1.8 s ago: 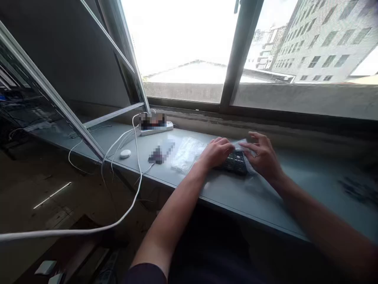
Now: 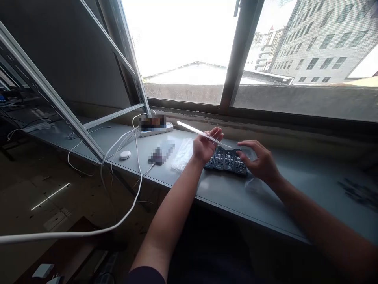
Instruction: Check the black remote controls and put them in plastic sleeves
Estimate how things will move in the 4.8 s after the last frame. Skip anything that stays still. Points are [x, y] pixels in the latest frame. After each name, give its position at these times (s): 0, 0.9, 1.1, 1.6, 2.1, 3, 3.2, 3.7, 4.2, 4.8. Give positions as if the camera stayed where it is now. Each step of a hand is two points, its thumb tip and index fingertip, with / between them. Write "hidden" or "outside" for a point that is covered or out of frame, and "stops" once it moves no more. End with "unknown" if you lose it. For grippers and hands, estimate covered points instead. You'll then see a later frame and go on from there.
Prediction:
clear plastic sleeve: [209, 137] [221, 144] [219, 144] [224, 142] [218, 141] [222, 142] [222, 142] [224, 142] [224, 143] [220, 142]
left hand: [208, 133]/[215, 134] [229, 150]/[232, 142] [231, 147]/[235, 146] [222, 139]/[227, 136] [220, 138]/[224, 138] [218, 137]/[224, 139] [218, 137]/[225, 138] [220, 138]/[225, 139] [222, 140]/[225, 140] [210, 133]/[218, 134]
right hand: [239, 152]/[237, 146] [248, 147]/[243, 143] [245, 149]/[239, 146] [243, 150]/[237, 143] [235, 157]/[228, 149] [237, 156]/[230, 146] [236, 157]/[230, 146] [237, 156]/[231, 146] [236, 157]/[229, 147] [233, 161]/[227, 151]

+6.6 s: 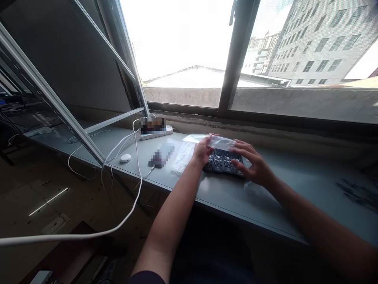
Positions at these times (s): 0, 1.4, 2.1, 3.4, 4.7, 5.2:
black remote control: [237, 163] [240, 164] [244, 159] [248, 149] [250, 150] [252, 154]
right hand: [233, 162]/[228, 151] [234, 160]/[235, 153] [240, 157]/[243, 151] [252, 142]/[240, 143] stops

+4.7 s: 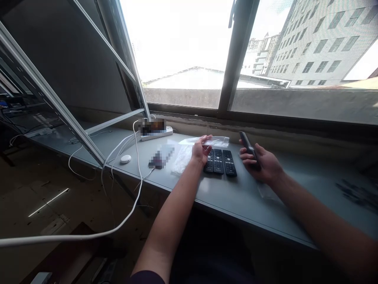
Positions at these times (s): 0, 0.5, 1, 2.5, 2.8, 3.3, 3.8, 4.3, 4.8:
black remote control: [250, 151] [251, 155] [253, 154] [242, 152] [243, 150] [242, 148] [245, 153] [242, 145] [240, 148]
clear plastic sleeve: [207, 141] [207, 142] [207, 142] [207, 142] [207, 142] [207, 142] [207, 142] [203, 140] [198, 141]
left hand: [206, 137]/[207, 136] [207, 137]/[207, 136] [207, 137]/[207, 136] [207, 137]/[207, 136] [207, 137]/[207, 136] [206, 137]/[207, 136] [206, 137]/[207, 136] [203, 136]/[203, 136] [194, 137]/[197, 137]
right hand: [254, 146]/[242, 141] [253, 144]/[242, 143] [252, 144]/[240, 143] [240, 154]/[237, 145] [241, 151]/[241, 147] [236, 154]/[238, 148] [238, 155]/[239, 149] [243, 146]/[241, 150] [242, 146]/[241, 148]

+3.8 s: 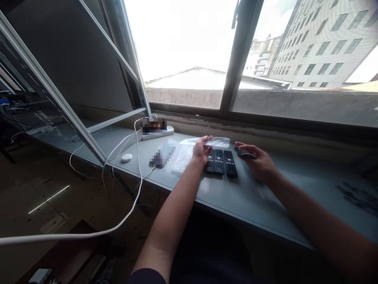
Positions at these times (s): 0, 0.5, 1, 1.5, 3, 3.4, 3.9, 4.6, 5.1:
black remote control: [246, 154] [243, 146] [241, 148] [232, 146] [234, 145] [233, 147] [231, 148] [229, 146] [228, 142]
clear plastic sleeve: [208, 142] [204, 140] [199, 140] [196, 140] [198, 140] [204, 140] [209, 141] [210, 140] [208, 137]
left hand: [208, 137]/[208, 136] [204, 136]/[204, 136] [195, 136]/[198, 136] [193, 136]/[193, 136] [193, 136]/[196, 135] [203, 134]/[206, 134] [218, 137]/[218, 137] [225, 139]/[223, 140] [218, 135]/[217, 136]
right hand: [239, 155]/[240, 150] [244, 147]/[242, 151] [243, 147]/[242, 149] [243, 149]/[243, 146] [247, 145]/[249, 147] [245, 147]/[247, 148] [244, 146]/[246, 148] [243, 146]/[245, 146] [246, 147]/[247, 144]

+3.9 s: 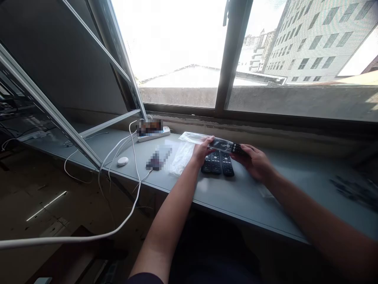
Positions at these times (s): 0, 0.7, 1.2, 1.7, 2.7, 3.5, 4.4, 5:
black remote control: [227, 147] [225, 145] [224, 141] [223, 141] [225, 139] [220, 143] [206, 140] [202, 139]
clear plastic sleeve: [205, 141] [206, 140] [204, 137] [204, 134] [209, 132] [207, 140] [202, 140] [203, 139]
left hand: [214, 136]/[214, 137] [221, 139]/[219, 139] [214, 135]/[213, 136] [215, 135]/[212, 136] [214, 134]/[211, 139] [208, 131]/[212, 132] [203, 130]/[205, 134] [217, 134]/[219, 136]
right hand: [240, 145]/[242, 146] [239, 144]/[241, 145] [242, 145]/[243, 142] [238, 147]/[242, 145] [241, 148]/[244, 145] [237, 148]/[238, 144] [236, 149]/[230, 146] [242, 148]/[226, 146]

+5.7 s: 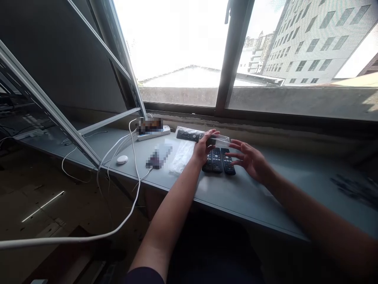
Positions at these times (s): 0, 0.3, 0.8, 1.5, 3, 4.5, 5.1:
black remote control: [196, 136] [198, 137] [201, 136] [212, 139] [243, 164] [237, 162] [237, 162]
clear plastic sleeve: [203, 138] [205, 138] [206, 139] [212, 139] [243, 164] [239, 166] [239, 166]
left hand: [212, 131]/[215, 130] [214, 132]/[219, 132] [217, 134]/[221, 134] [204, 134]/[205, 132] [209, 137]/[208, 136] [210, 140]/[210, 142] [211, 142]/[206, 147]
right hand: [240, 144]/[232, 141] [241, 145]/[231, 151] [239, 149]/[226, 145] [244, 143]/[239, 143] [238, 157]/[233, 152] [234, 156]/[236, 155] [233, 157]/[235, 154]

